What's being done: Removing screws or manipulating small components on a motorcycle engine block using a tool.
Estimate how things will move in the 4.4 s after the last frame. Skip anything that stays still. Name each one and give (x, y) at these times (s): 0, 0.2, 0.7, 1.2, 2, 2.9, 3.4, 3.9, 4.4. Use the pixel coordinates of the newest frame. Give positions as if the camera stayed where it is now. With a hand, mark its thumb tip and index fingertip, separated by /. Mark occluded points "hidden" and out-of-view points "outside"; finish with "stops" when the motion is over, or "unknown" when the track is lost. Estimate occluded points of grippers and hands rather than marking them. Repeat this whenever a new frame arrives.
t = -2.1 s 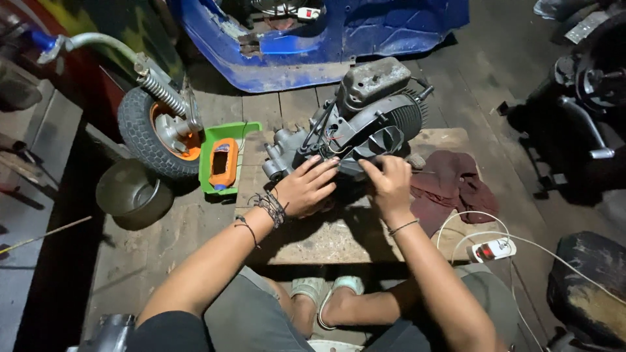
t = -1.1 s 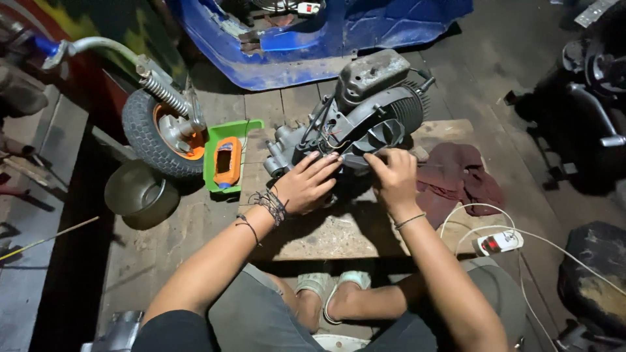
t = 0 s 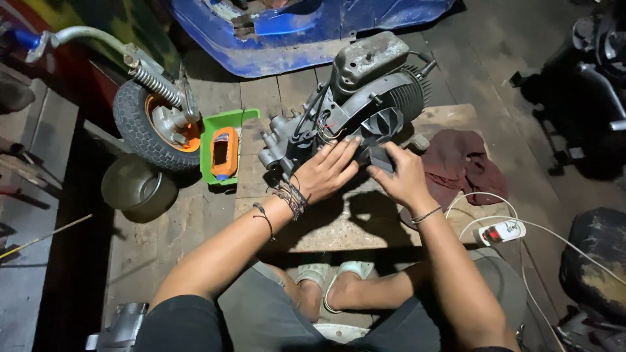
dark metal kick-start lever: (379, 157) (374, 160) (375, 151) (388, 146) (387, 145) (370, 151) (383, 143) (390, 141) (368, 151)
left hand: (356, 162)/(353, 159) (354, 163)/(350, 161) (348, 165)/(344, 163) (346, 167)/(342, 164) (344, 180)/(344, 162) stops
right hand: (365, 172)/(377, 155) (366, 173)/(381, 161) (371, 164)/(384, 147) (390, 150)/(395, 144) (391, 148)/(396, 144) (371, 160)/(382, 150) (385, 149)/(400, 137) (392, 147)/(402, 139) (371, 159)/(381, 146)

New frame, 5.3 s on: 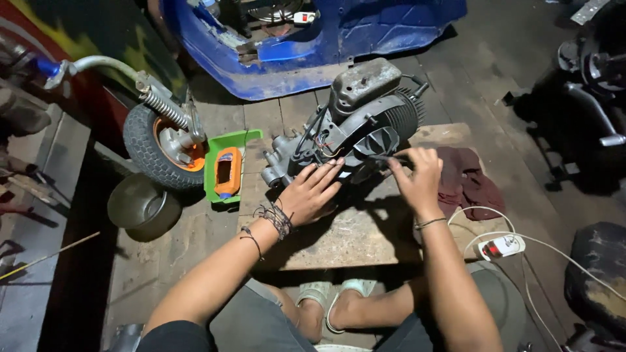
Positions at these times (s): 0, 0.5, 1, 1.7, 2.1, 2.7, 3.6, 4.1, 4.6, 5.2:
dark metal kick-start lever: (386, 159) (374, 165) (391, 158) (386, 160) (390, 160) (384, 170) (374, 162) (360, 163) stops
right hand: (390, 162)/(396, 157) (376, 170)/(383, 164) (395, 160)/(401, 158) (388, 164)/(395, 158) (394, 163)/(402, 158) (383, 179)/(395, 163) (393, 169)/(385, 159) (379, 177)/(371, 156) (376, 171)/(370, 160) (381, 176)/(374, 161)

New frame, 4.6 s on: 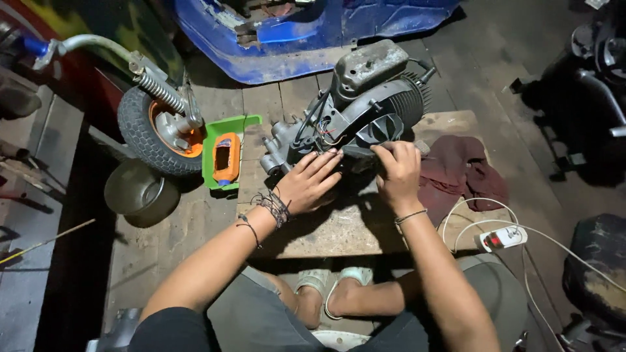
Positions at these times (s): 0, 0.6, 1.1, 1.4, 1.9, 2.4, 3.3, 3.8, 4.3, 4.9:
dark metal kick-start lever: (360, 153) (365, 152) (382, 148) (377, 147) (373, 148) (365, 151) (363, 149) (376, 146) (362, 151) (379, 148)
right hand: (378, 159)/(372, 147) (383, 164)/(376, 148) (400, 160)/(392, 144) (394, 156)/(385, 144) (398, 164)/(386, 145) (387, 160)/(379, 143) (385, 162)/(377, 145) (396, 163)/(389, 140) (385, 165)/(375, 147) (400, 160)/(392, 146)

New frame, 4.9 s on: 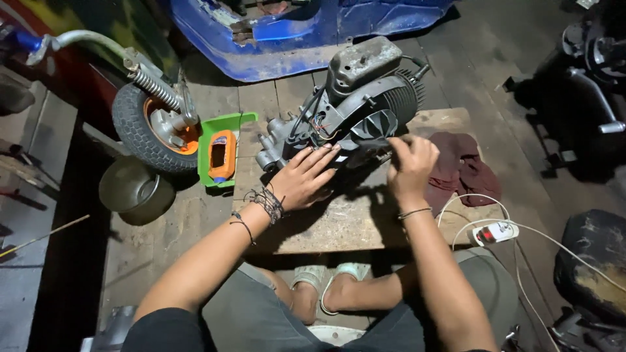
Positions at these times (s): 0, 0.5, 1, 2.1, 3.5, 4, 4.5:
dark metal kick-start lever: (375, 145) (367, 144) (382, 142) (361, 142) (400, 138) (392, 141) (381, 152)
left hand: (333, 187)/(334, 167) (332, 186)/(334, 167) (332, 186)/(336, 165) (335, 184)/(335, 165) (355, 201)/(368, 165) (345, 157)/(357, 143) (338, 167)/(346, 157)
right hand: (396, 156)/(388, 142) (389, 162)/(382, 141) (404, 142)/(395, 135) (383, 149)/(373, 136) (413, 148)/(412, 138) (405, 151)/(403, 143) (389, 154)/(385, 146)

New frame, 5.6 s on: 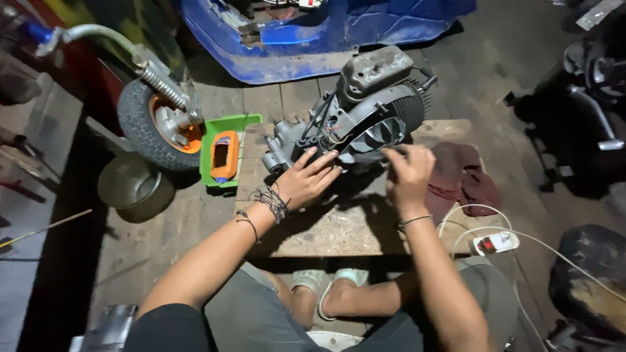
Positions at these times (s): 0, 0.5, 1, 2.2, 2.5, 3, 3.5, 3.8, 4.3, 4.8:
dark metal kick-start lever: (369, 157) (353, 161) (395, 151) (357, 166) (363, 165) (381, 154) (364, 162) (374, 160) (365, 162) (365, 163)
left hand: (331, 173)/(340, 166) (333, 181)/(337, 165) (332, 178)/(340, 165) (330, 179)/(340, 165) (330, 181)/(341, 165) (328, 187)/(342, 157) stops
right hand: (391, 165)/(384, 150) (371, 156)/(374, 151) (411, 164)/(406, 145) (357, 179)/(370, 158) (362, 175)/(377, 162) (379, 163)/(394, 152) (366, 173)/(380, 161) (372, 171)/(390, 160) (367, 172)/(384, 162) (366, 176)/(385, 165)

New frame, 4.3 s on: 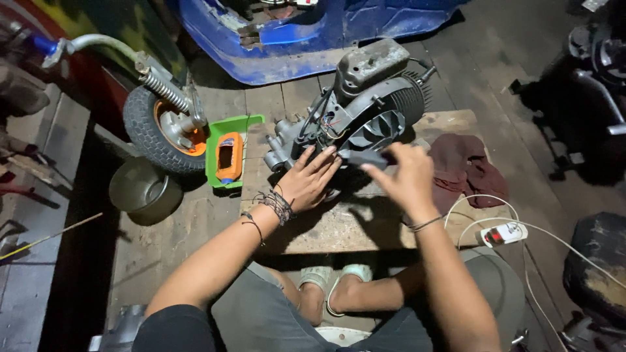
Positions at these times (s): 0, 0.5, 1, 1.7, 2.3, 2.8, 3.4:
dark metal kick-start lever: (365, 158) (365, 160) (376, 157) (377, 153) (375, 153) (361, 160) (366, 159)

